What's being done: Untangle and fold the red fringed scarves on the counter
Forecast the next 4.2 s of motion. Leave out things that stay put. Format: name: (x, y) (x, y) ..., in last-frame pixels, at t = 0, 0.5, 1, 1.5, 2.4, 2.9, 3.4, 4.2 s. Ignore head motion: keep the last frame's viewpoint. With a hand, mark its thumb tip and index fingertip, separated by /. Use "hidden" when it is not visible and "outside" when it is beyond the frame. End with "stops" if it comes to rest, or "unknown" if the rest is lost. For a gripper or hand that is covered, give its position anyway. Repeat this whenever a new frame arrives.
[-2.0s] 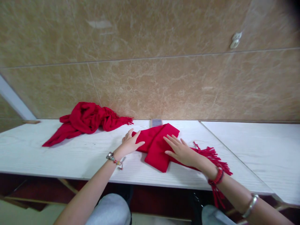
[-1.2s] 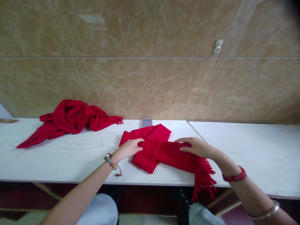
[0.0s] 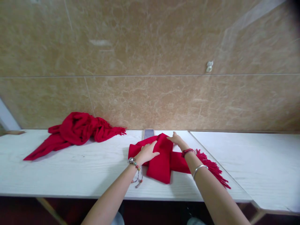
left hand: (159, 154)/(157, 141) (159, 151)/(155, 140) (157, 149)/(157, 141) (169, 152)/(169, 147) (169, 163)/(168, 152) (139, 149)/(135, 139) (138, 147)/(134, 141) (150, 153)/(152, 146)
right hand: (167, 137)/(172, 134) (167, 131)/(166, 129) (170, 142)/(170, 138) (183, 155)/(182, 155) (178, 167)/(173, 156) (174, 155)/(171, 145) (165, 136)/(165, 135) (163, 155)/(160, 145)

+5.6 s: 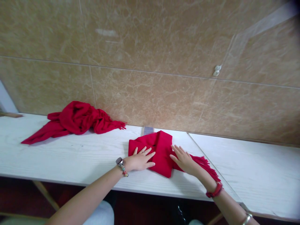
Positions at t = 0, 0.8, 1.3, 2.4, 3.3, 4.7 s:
red fringed scarf: (167, 157) (170, 161) (184, 161) (182, 164) (182, 164) (175, 163)
left hand: (155, 164)/(156, 152) (162, 159)/(162, 147) (171, 169)/(178, 153) (172, 161)/(178, 164) (176, 159)/(175, 165) (162, 152)/(164, 146)
right hand: (171, 157)/(170, 147) (182, 163)/(176, 152) (198, 169)/(190, 168) (190, 156)/(180, 147) (191, 152)/(179, 146) (177, 144)/(174, 139)

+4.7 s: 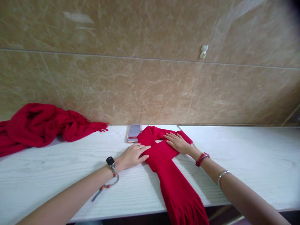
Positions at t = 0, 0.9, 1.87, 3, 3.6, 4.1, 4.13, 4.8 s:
left hand: (148, 155)/(151, 147) (153, 133)/(151, 135) (154, 138)/(156, 136) (154, 136)/(152, 139) (158, 143)/(159, 136) (165, 147)/(168, 142) (165, 147)/(168, 142) (156, 160)/(161, 150)
right hand: (167, 142)/(163, 136) (164, 134)/(159, 130) unknown

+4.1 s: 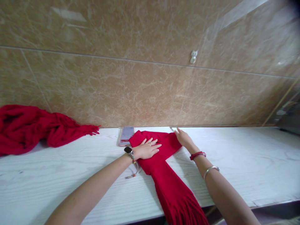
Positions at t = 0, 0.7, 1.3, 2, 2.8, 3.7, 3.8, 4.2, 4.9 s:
red fringed scarf: (160, 166) (160, 167) (160, 169) (162, 170) (159, 172) (156, 172) (157, 175) (153, 169) (157, 170)
left hand: (158, 150)/(161, 145) (148, 164)/(153, 153) (144, 169)/(149, 153) (148, 180)/(158, 174) (139, 155)/(148, 156) (146, 172)/(161, 169) (148, 175)/(165, 175) (146, 188)/(165, 193) (144, 162)/(144, 148)
right hand: (176, 132)/(175, 130) (169, 133)/(165, 131) (161, 165)/(157, 161) (172, 155)/(168, 146) (166, 178)/(160, 171) (178, 152)/(176, 143) (179, 150)/(175, 142) (180, 141)/(174, 137) (152, 166)/(151, 150)

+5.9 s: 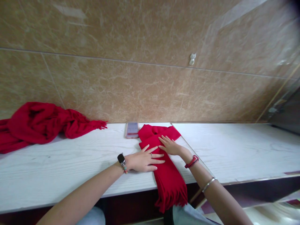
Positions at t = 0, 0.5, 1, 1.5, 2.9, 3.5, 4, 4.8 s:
red fringed scarf: (163, 157) (162, 158) (163, 154) (168, 149) stops
left hand: (157, 169)/(165, 163) (151, 158)/(155, 151) (150, 148)/(153, 139) (152, 148)/(156, 145) (154, 151)/(160, 147) stops
right hand: (161, 147)/(157, 141) (161, 156)/(159, 141) (159, 165)/(156, 151) (165, 151)/(166, 152) (165, 154)/(164, 158) (164, 161)/(161, 152) (167, 151)/(163, 141) (166, 177)/(161, 159)

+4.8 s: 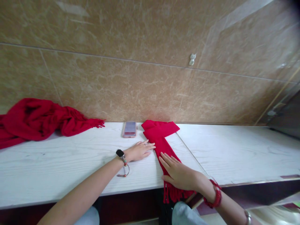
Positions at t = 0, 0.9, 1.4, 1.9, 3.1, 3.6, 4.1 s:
red fringed scarf: (164, 151) (163, 146) (164, 149) (164, 148) (165, 148) (165, 149) (172, 150)
left hand: (151, 153)/(157, 148) (155, 133)/(155, 129) (153, 128)/(152, 123) (151, 124)/(151, 122) (152, 127)/(146, 122) unknown
right hand: (162, 177)/(158, 159) (160, 126)/(159, 121) (166, 127)/(167, 122) (167, 126)/(167, 122) (163, 128)/(161, 124) (167, 124)/(166, 119) (162, 145)/(163, 135)

